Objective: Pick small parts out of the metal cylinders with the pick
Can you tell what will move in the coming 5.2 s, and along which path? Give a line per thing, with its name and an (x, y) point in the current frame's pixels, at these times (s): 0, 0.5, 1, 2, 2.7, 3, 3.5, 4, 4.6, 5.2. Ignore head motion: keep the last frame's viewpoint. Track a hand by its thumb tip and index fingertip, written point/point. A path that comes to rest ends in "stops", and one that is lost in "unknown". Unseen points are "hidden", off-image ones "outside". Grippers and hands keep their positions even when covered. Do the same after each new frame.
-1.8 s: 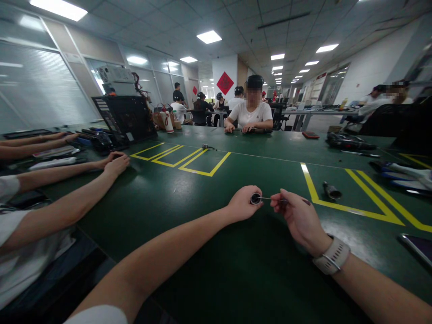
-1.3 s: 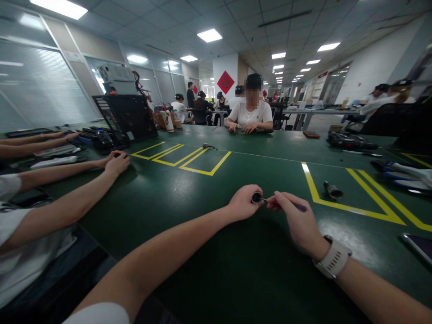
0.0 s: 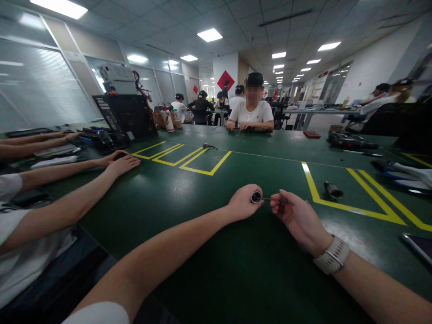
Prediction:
purple-handled pick: (281, 201) (283, 197) (286, 199) (275, 183) (279, 187) (272, 192) (272, 199) (268, 194) (269, 187) (292, 182)
metal cylinder with shaft: (256, 197) (256, 194) (258, 195) (258, 192) (252, 187) (251, 190) (254, 191) (257, 191) (262, 192) (281, 187)
left hand: (263, 202)/(261, 199) (264, 202)/(261, 195) (264, 199)/(262, 195) (261, 198)/(268, 192) (249, 180)/(255, 176) (251, 184)/(256, 181) (255, 190)/(265, 188) (257, 192)/(260, 188) stops
right hand: (279, 189)/(275, 197) (287, 188)/(284, 194) (282, 190)/(279, 196) (269, 183)/(268, 178) (272, 186)/(266, 186) (266, 193)/(262, 191) (268, 203)/(263, 200) (256, 204)/(259, 195) (260, 198)/(263, 196) (278, 190)/(283, 192)

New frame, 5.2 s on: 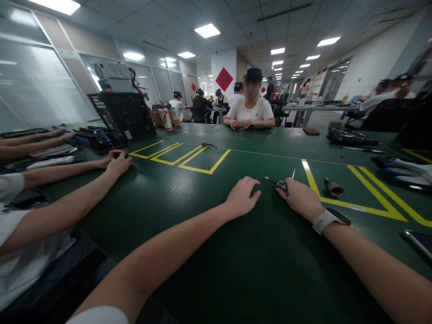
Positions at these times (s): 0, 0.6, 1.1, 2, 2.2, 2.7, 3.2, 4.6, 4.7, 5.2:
purple-handled pick: (292, 180) (325, 180) (320, 180) (319, 178) (318, 179) (314, 181) (303, 195) (286, 203) stops
metal cylinder with shaft: (281, 185) (309, 184) (306, 186) (300, 182) (300, 180) (298, 181) (307, 186) stops
metal cylinder with shaft: (205, 143) (205, 143) (205, 143) (205, 141) (206, 141) (224, 156) (264, 185) (261, 198) stops
left hand: (260, 193)/(263, 186) (261, 194)/(263, 187) (241, 171)/(242, 168) (206, 143)/(206, 139) (206, 145)/(205, 143) (225, 162)/(227, 156) (264, 198)/(270, 188) (266, 204)/(264, 202) stops
right hand: (278, 188)/(284, 190) (305, 185)/(312, 189) (301, 187)/(309, 192) (302, 178)/(311, 178) (301, 178)/(310, 177) (300, 180)/(303, 177) (297, 180)/(286, 197) (284, 195)/(282, 202) stops

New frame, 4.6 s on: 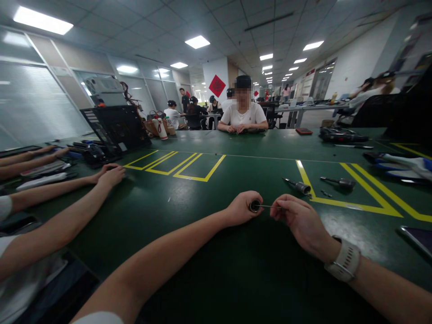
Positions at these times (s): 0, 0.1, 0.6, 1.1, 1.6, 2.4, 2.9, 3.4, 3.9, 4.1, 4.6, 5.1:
purple-handled pick: (281, 209) (284, 209) (281, 209) (282, 209) (281, 210) (286, 211) (284, 211) (280, 206) (282, 218) (281, 212) (278, 220) (281, 215)
right hand: (278, 200)/(277, 208) (277, 203)/(276, 212) (279, 203)/(277, 209) (278, 204)/(277, 210) (275, 204)/(274, 211) (277, 205)/(276, 215) (274, 203)/(271, 211) (280, 199)/(279, 204) (270, 211)/(268, 217) (270, 206)/(267, 212) (267, 215)/(264, 219) (271, 209)/(271, 219)

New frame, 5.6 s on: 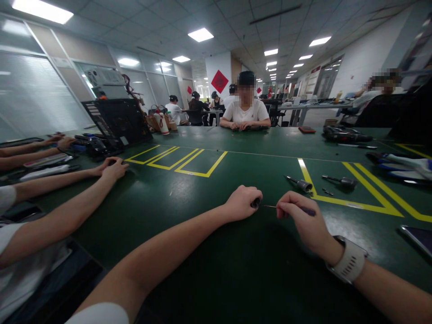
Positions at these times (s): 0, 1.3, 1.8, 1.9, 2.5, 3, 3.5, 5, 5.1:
purple-handled pick: (291, 210) (282, 209) (286, 211) (282, 210) (281, 212) (287, 210) (286, 208) stops
right hand: (281, 203)/(280, 215) (271, 203)/(269, 212) (273, 204)/(273, 214) (271, 205)/(269, 214) (269, 206)/(267, 215) (276, 203)/(277, 215) (276, 202)/(276, 212) (273, 203)/(271, 212) (275, 200)/(274, 208)

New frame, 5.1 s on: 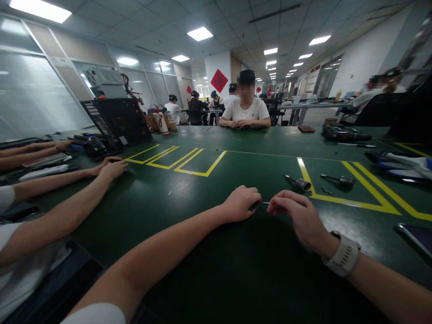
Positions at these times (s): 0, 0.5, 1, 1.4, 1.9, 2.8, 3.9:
purple-handled pick: (281, 205) (284, 207) (285, 204) (291, 203) (290, 195) (295, 195) (279, 213)
metal cylinder with shaft: (254, 205) (253, 203) (252, 204) (241, 188) (229, 171) (247, 182) (251, 190)
left hand: (255, 207)/(257, 206) (253, 205)/(257, 205) (257, 202)/(255, 204) (252, 193)/(251, 193) (232, 172)/(231, 166) (247, 187)/(250, 176) (253, 191)/(255, 184)
right hand: (274, 198)/(272, 206) (272, 202)/(270, 210) (275, 198)/(274, 207) (281, 195)/(280, 203) (277, 188)/(279, 199) (283, 188)/(280, 198) (265, 210)/(263, 214)

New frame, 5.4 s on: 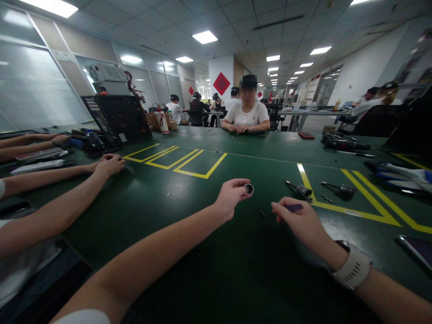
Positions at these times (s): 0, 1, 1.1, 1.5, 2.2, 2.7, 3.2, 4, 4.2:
purple-handled pick: (286, 210) (285, 214) (287, 215) (309, 214) (294, 206) (289, 208) (304, 199) (305, 221) (306, 221)
metal cylinder with shaft: (248, 189) (256, 197) (257, 198) (263, 199) (262, 193) (262, 194) (259, 193) (267, 199) (265, 201)
left hand: (248, 192)/(250, 182) (259, 198)/(260, 190) (260, 199)/(262, 192) (266, 199)/(269, 191) (260, 192)/(265, 185) (257, 189)/(265, 185) (256, 193)/(257, 186) (269, 203)/(270, 192) (267, 201)/(270, 193)
right hand: (271, 203)/(276, 218) (272, 209)/(271, 215) (273, 209)/(273, 216) (283, 204)/(285, 215) (281, 195)/(287, 212) (274, 202)/(282, 218) (296, 188)/(301, 204) (285, 211)/(286, 222) (284, 212)/(285, 223)

